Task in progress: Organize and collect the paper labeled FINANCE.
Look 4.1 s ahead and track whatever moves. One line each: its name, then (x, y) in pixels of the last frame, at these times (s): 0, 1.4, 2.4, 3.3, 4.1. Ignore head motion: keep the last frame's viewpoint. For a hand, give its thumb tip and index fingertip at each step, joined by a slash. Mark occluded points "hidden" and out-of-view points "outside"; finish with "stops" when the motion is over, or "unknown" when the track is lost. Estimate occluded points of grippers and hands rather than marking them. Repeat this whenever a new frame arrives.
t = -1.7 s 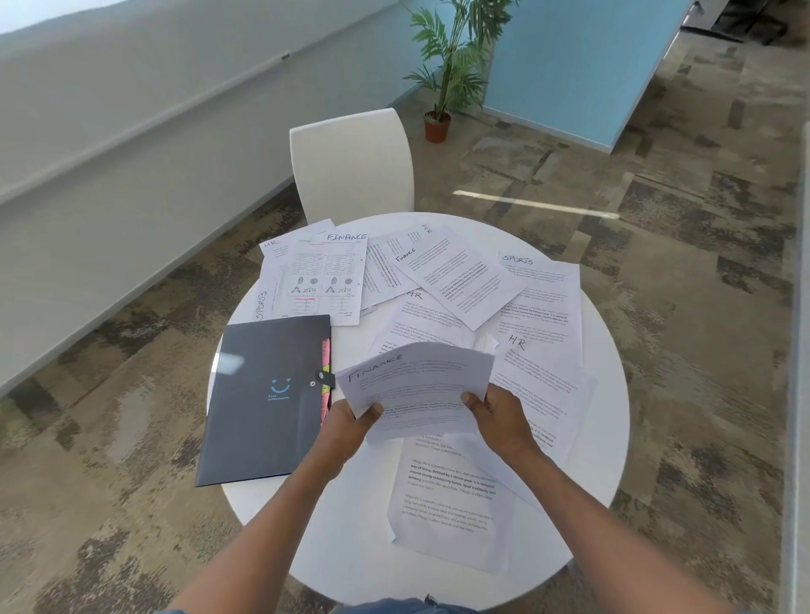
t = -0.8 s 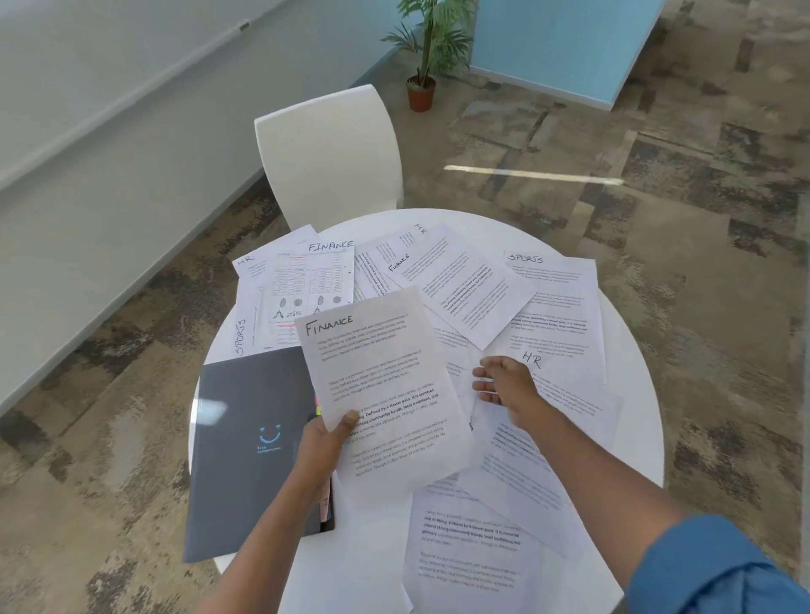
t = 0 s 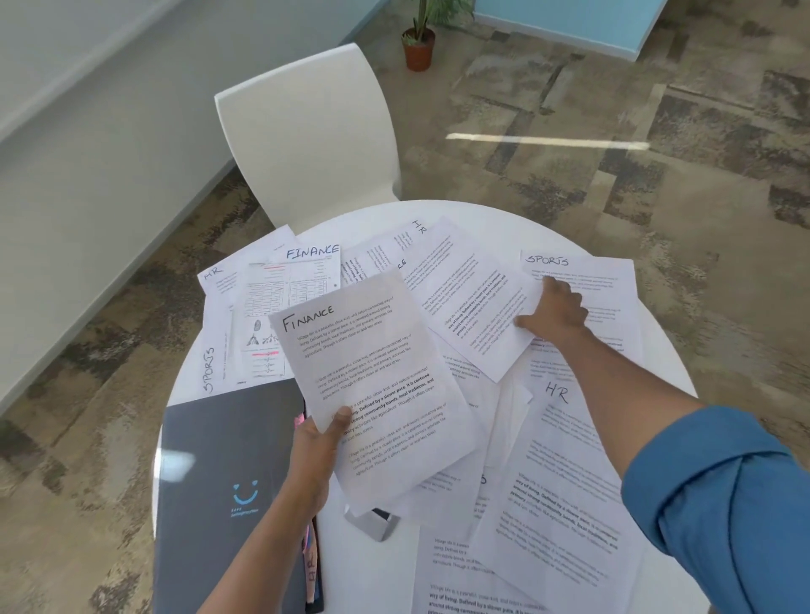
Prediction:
FINANCE text sheet: (376, 386) (344, 489) hidden hidden hidden
FINANCE text sheet: (468, 297) (452, 424) (397, 586) (390, 613) (396, 578)
left hand: (350, 409)/(351, 401) (335, 500)/(338, 491) (352, 604)/(358, 570) outside/(349, 584) (344, 591)/(353, 559)
right hand: (516, 322)/(549, 288) (518, 480)/(522, 462) (502, 586)/(483, 559) (511, 551)/(459, 536) (472, 568)/(472, 538)

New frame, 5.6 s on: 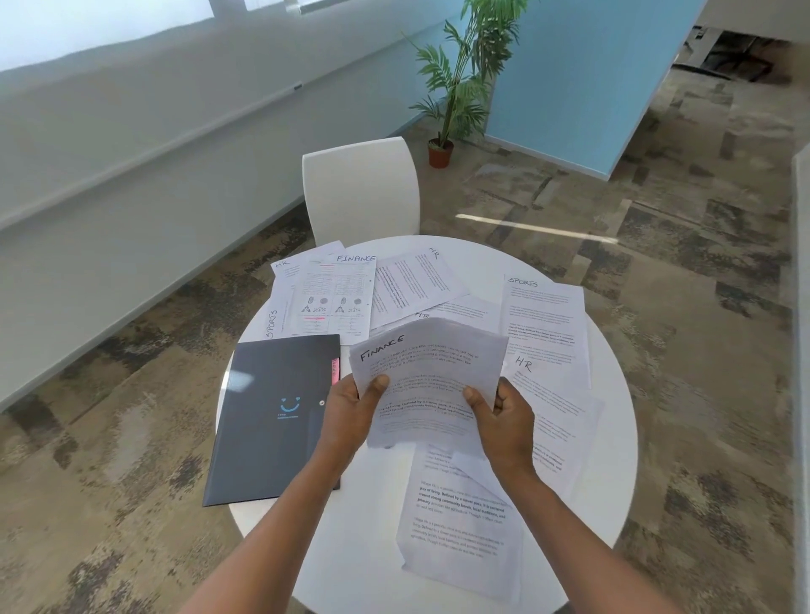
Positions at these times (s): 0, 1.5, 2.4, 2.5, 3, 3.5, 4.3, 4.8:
FINANCE text sheet: (428, 386) (301, 357) (275, 367) (278, 370) (307, 372) (360, 406) hidden hidden
FINANCE sheet with diagrams: (330, 297) (330, 297) (344, 291) (353, 286) (400, 274) (428, 331) (431, 409) (448, 438)
left hand: (385, 380)/(392, 377) (265, 352)/(270, 356) (241, 369)/(245, 369) (243, 370)/(247, 373) (269, 369)/(273, 368) (343, 384)/(350, 384) (408, 419)/(403, 412) (418, 444)/(421, 431)
right hand: (467, 390)/(472, 389) (377, 341)/(372, 344) (378, 326)/(377, 326) (389, 323)/(385, 318) (447, 326)/(443, 316) (493, 396)/(483, 382) (517, 470)/(504, 459) (501, 428)/(489, 415)

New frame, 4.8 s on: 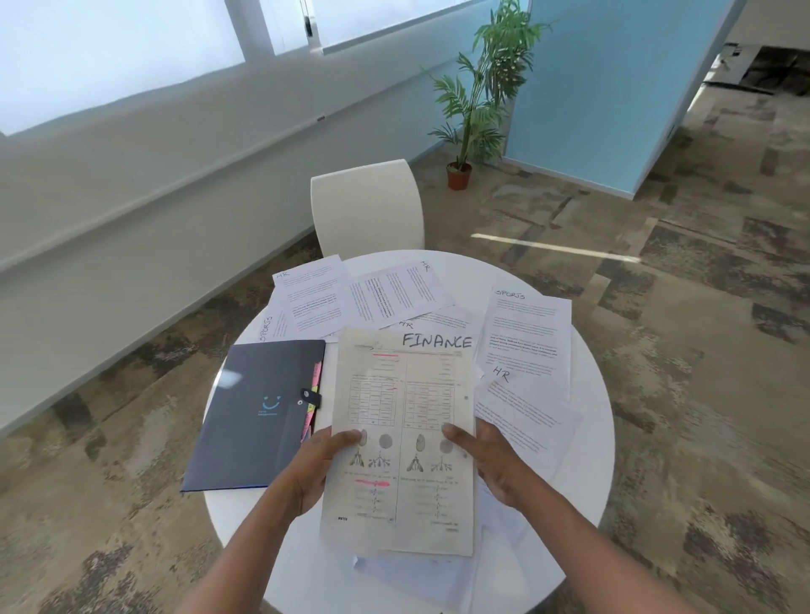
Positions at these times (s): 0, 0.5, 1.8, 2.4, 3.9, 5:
FINANCE sheet with diagrams: (401, 437) (408, 414) (419, 433) (409, 420) (372, 434) (365, 430)
dark gray smiley folder: (256, 411) (256, 411) (256, 411) (256, 411) (244, 406) (225, 401)
left hand: (363, 437)/(370, 426) (373, 427)/(379, 418) (373, 451)/(382, 451) (369, 440)/(379, 439) (298, 445)/(276, 427) (254, 461)/(248, 428)
right hand: (442, 425)/(438, 414) (454, 417)/(453, 403) (462, 454)/(464, 453) (449, 450)/(452, 463) (417, 448)/(422, 439) (406, 440)/(409, 432)

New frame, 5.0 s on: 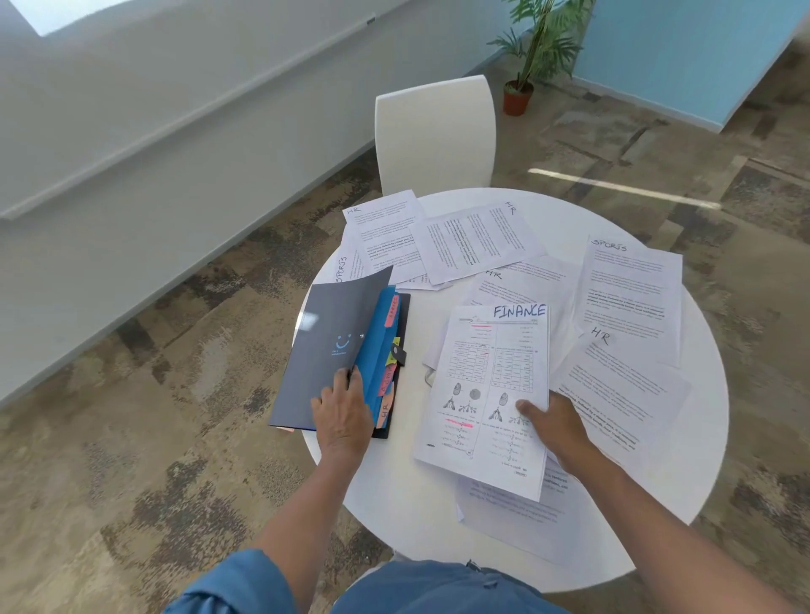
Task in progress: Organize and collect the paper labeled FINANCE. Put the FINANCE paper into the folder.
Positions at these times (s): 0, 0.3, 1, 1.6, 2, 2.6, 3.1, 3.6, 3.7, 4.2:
FINANCE sheet with diagrams: (489, 392) (486, 389) (452, 338) (386, 356) (373, 358) (369, 366) (365, 380) (372, 377) (374, 376) hidden
dark gray smiley folder: (332, 352) (331, 354) (330, 359) (325, 354) (325, 353) (329, 353) (332, 355) (336, 353) (339, 354) (349, 361)
left hand: (359, 411)/(350, 378) (346, 407)/(351, 365) (336, 415)/(338, 350) (332, 408)/(338, 350) (331, 406)/(340, 351) (339, 403)/(349, 353) (340, 404)/(355, 353) (349, 395)/(363, 350) (354, 390)/(366, 351) (382, 402)/(392, 365)
right hand: (522, 402)/(519, 393) (521, 399)/(519, 388) (477, 351)/(476, 344) (408, 359)/(408, 354) (394, 362)/(395, 363) (387, 358)/(392, 359) (376, 365)/(383, 365) (397, 355)/(398, 364) (410, 357)/(410, 366) (478, 398)/(471, 400)

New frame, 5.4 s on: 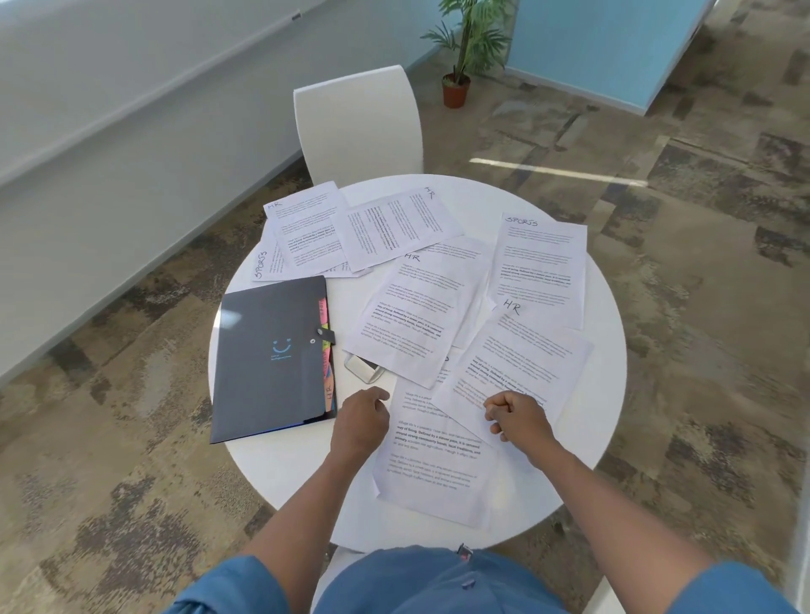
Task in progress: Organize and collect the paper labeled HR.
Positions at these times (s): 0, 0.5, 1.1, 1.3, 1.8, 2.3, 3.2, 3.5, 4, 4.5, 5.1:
HR text sheet: (513, 371) (515, 379) (511, 382) (511, 383) (499, 371) (440, 373) (344, 350) (330, 342) (314, 327) (305, 330) (321, 350)
HR text sheet: (411, 317) (411, 317) (411, 317) (411, 317) (411, 317) (411, 317) (411, 317) (419, 312) (415, 314) (416, 313) (435, 311)
left hand: (378, 404)/(388, 395) (452, 397)/(446, 374) (469, 381)/(451, 367) (467, 385)/(462, 390) (453, 382)/(451, 389) (404, 397)/(404, 394) (306, 360)/(310, 356) (291, 347)/(295, 345) (279, 332)/(283, 329) (267, 335)/(271, 333) (280, 355)/(285, 352)
right hand: (500, 413)/(490, 411) (539, 419)/(546, 398) (536, 423)/(547, 397) (539, 424)/(549, 397) (545, 400)/(566, 384) (483, 391)/(482, 390) (458, 375)/(458, 370) (423, 343)/(455, 342) (422, 356)/(460, 334) (435, 360)/(462, 345) (459, 342)/(465, 344)

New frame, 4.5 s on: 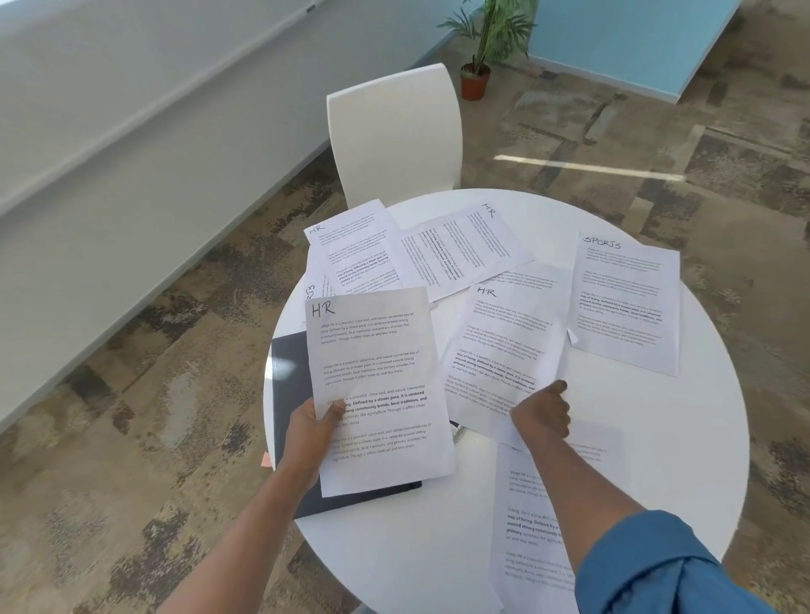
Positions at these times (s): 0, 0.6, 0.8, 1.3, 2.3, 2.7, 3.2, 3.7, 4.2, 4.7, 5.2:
HR text sheet: (380, 389) (404, 417) (419, 430) (470, 449) (503, 334) (457, 429) (489, 411) (502, 407) (484, 429) hidden hidden
HR text sheet: (496, 358) (530, 365) (562, 360) (620, 384) (541, 468) (560, 466) (612, 507) (620, 532) (599, 481) (598, 470) (588, 454)
left hand: (342, 401)/(345, 397) (363, 428)/(366, 423) (378, 443)/(382, 435) (434, 465)/(436, 455) (490, 475)/(474, 460) (496, 471)/(496, 470) (543, 503)/(521, 477) (550, 525)/(522, 491) (519, 483)/(515, 470) (517, 474)/(515, 457) (522, 458)/(527, 451)
right hand: (523, 413)/(554, 395) (561, 399)/(565, 399) (606, 406)/(605, 397) (656, 432)/(654, 421) (595, 477)/(595, 478) (602, 469)/(596, 436) (648, 502)/(597, 446) (658, 513)/(596, 455) (639, 468)/(625, 437) (636, 466)/(637, 452) (623, 446)/(610, 432)

